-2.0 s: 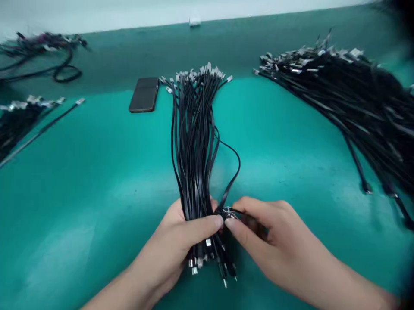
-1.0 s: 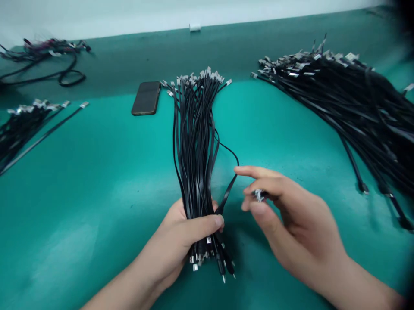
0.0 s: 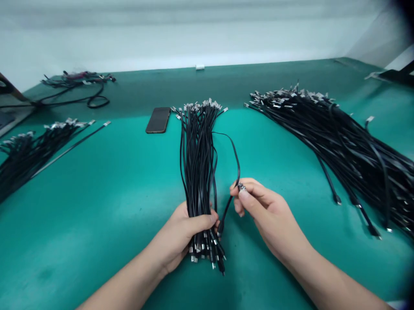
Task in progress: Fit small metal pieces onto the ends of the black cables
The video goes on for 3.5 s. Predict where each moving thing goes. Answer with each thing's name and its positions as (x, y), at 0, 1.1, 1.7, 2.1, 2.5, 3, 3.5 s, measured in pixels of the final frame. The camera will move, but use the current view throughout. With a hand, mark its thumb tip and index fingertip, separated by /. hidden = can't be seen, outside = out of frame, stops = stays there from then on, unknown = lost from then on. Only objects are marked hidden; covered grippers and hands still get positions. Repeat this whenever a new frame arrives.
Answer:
small metal clipper: (243, 188) (239, 185) (227, 216) (228, 217) (227, 216) (226, 216) (242, 195)
flat black cable: (234, 150) (237, 143) (242, 148) (243, 149) stops
left hand: (222, 215)/(215, 212) (223, 217)/(216, 211) (223, 214)/(218, 215) (223, 214)/(218, 219) (223, 216)/(219, 221) (223, 216)/(219, 221) (223, 215)/(220, 214)
right hand: (238, 188)/(232, 200) (234, 188)/(229, 195) (224, 217)/(233, 238) (224, 216)/(237, 239) (225, 218)/(239, 242) (224, 217)/(237, 240) (237, 196)/(230, 203)

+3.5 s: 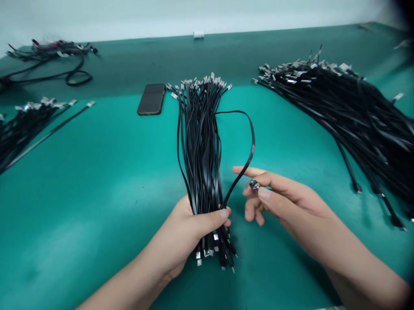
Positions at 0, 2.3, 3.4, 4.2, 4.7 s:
bundle of black cables: (203, 168) (200, 177) (201, 174) (203, 170) (205, 169)
small metal clipper: (256, 186) (236, 257) (233, 221) (250, 190) (239, 189)
flat black cable: (253, 134) (242, 166) stops
flat black cable: hidden hidden hidden (261, 146) (241, 138)
left hand: (232, 209)/(227, 207) (211, 186)/(220, 186) (224, 222)/(226, 208) (226, 217)/(221, 202) (234, 219)/(223, 204)
right hand: (250, 188)/(241, 195) (247, 258)/(235, 258) (228, 232)/(225, 232) (245, 195)/(236, 200) (233, 191)/(224, 195)

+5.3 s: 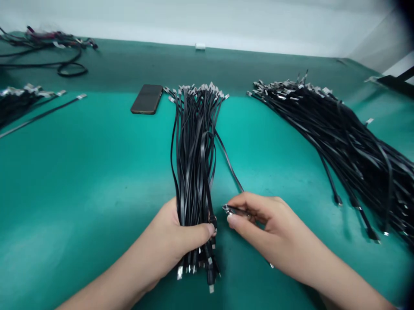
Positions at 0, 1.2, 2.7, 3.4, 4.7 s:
small metal clipper: (232, 210) (225, 221) (230, 200) (228, 218) (227, 215)
flat black cable: (206, 146) (218, 146) (229, 150) (248, 150) (251, 152)
left hand: (216, 225)/(209, 218) (218, 228)/(211, 219) (224, 229)/(221, 219) (222, 226)/(206, 221) (223, 228)/(203, 223)
right hand: (226, 214)/(224, 219) (222, 221)/(223, 240) (232, 199)/(221, 204) (226, 218)/(224, 231) (216, 221)/(213, 225)

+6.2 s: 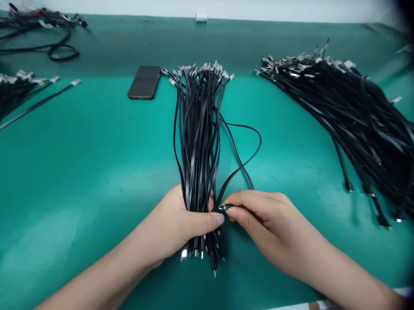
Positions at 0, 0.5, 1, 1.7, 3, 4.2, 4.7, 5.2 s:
bundle of black cables: (198, 158) (198, 160) (198, 162) (197, 164) (197, 167) (195, 160) (192, 161) (191, 161)
small metal clipper: (227, 208) (256, 187) (282, 177) (227, 206) (244, 182) (261, 174) (240, 202) (233, 202)
flat black cable: (260, 138) (261, 139) (232, 168) stops
flat black cable: hidden hidden hidden hidden (242, 136) (252, 145) (245, 148) (245, 150)
left hand: (226, 216)/(207, 211) (226, 217)/(208, 209) (214, 219)/(221, 203) (221, 200)/(220, 202) (225, 211)/(214, 204) (223, 210)/(210, 203) stops
right hand: (227, 206)/(221, 219) (253, 186)/(242, 194) (283, 177)/(273, 178) (228, 201)/(220, 210) (247, 179)/(235, 156) (261, 175)/(248, 170) (238, 185)/(232, 206) (234, 204)/(219, 194)

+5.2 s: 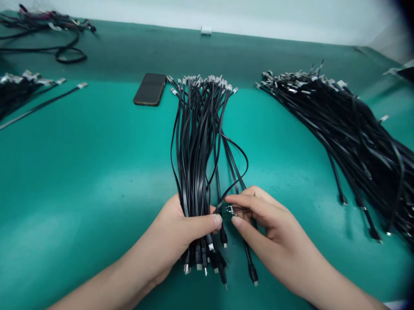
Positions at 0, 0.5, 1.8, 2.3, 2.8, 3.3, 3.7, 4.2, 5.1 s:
small metal clipper: (235, 211) (231, 216) (236, 212) (233, 214) (229, 214) (230, 212) (227, 206) (236, 204) (232, 213)
flat black cable: (247, 160) (247, 160) (248, 161) (249, 161) (249, 161) (250, 161) (253, 157) (240, 144) (248, 147)
left hand: (224, 217)/(212, 210) (226, 218)/(213, 212) (224, 217)/(213, 212) (225, 217)/(214, 210) (228, 216)/(221, 218) (227, 214)/(218, 216) (228, 216)/(224, 214) (224, 210)/(220, 207) (225, 210)/(218, 209)
right hand: (235, 213)/(221, 203) (229, 218)/(224, 215) (234, 213)/(235, 212) (232, 215)/(231, 221) (222, 219)/(232, 222) (223, 215)/(234, 220) (223, 208)/(223, 211) (235, 204)/(230, 211) (230, 214)/(227, 225)

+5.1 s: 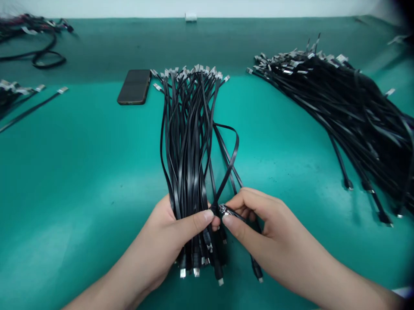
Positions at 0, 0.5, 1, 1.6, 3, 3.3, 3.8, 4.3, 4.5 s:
small metal clipper: (227, 212) (224, 212) (262, 177) (237, 198) (232, 204) (222, 220) (238, 219) (226, 240) (227, 215)
flat black cable: (237, 139) (237, 140) (245, 155) (243, 158) stops
flat black cable: hidden hidden hidden hidden hidden hidden hidden (228, 182) (246, 156)
left hand: (217, 210)/(211, 209) (218, 209)/(211, 207) (217, 207)/(209, 206) (213, 213)/(210, 208) (218, 224)/(207, 217) (221, 225)/(214, 218) (216, 213)/(213, 211) (216, 213)/(212, 208) (222, 224)/(211, 212)
right hand: (224, 212)/(222, 225) (222, 213)/(222, 225) (257, 181)/(257, 187) (227, 203)/(229, 204) (230, 203)/(230, 209) (224, 215)/(220, 222) (238, 225)/(235, 227) (222, 235)/(220, 248) (225, 212)/(220, 222)

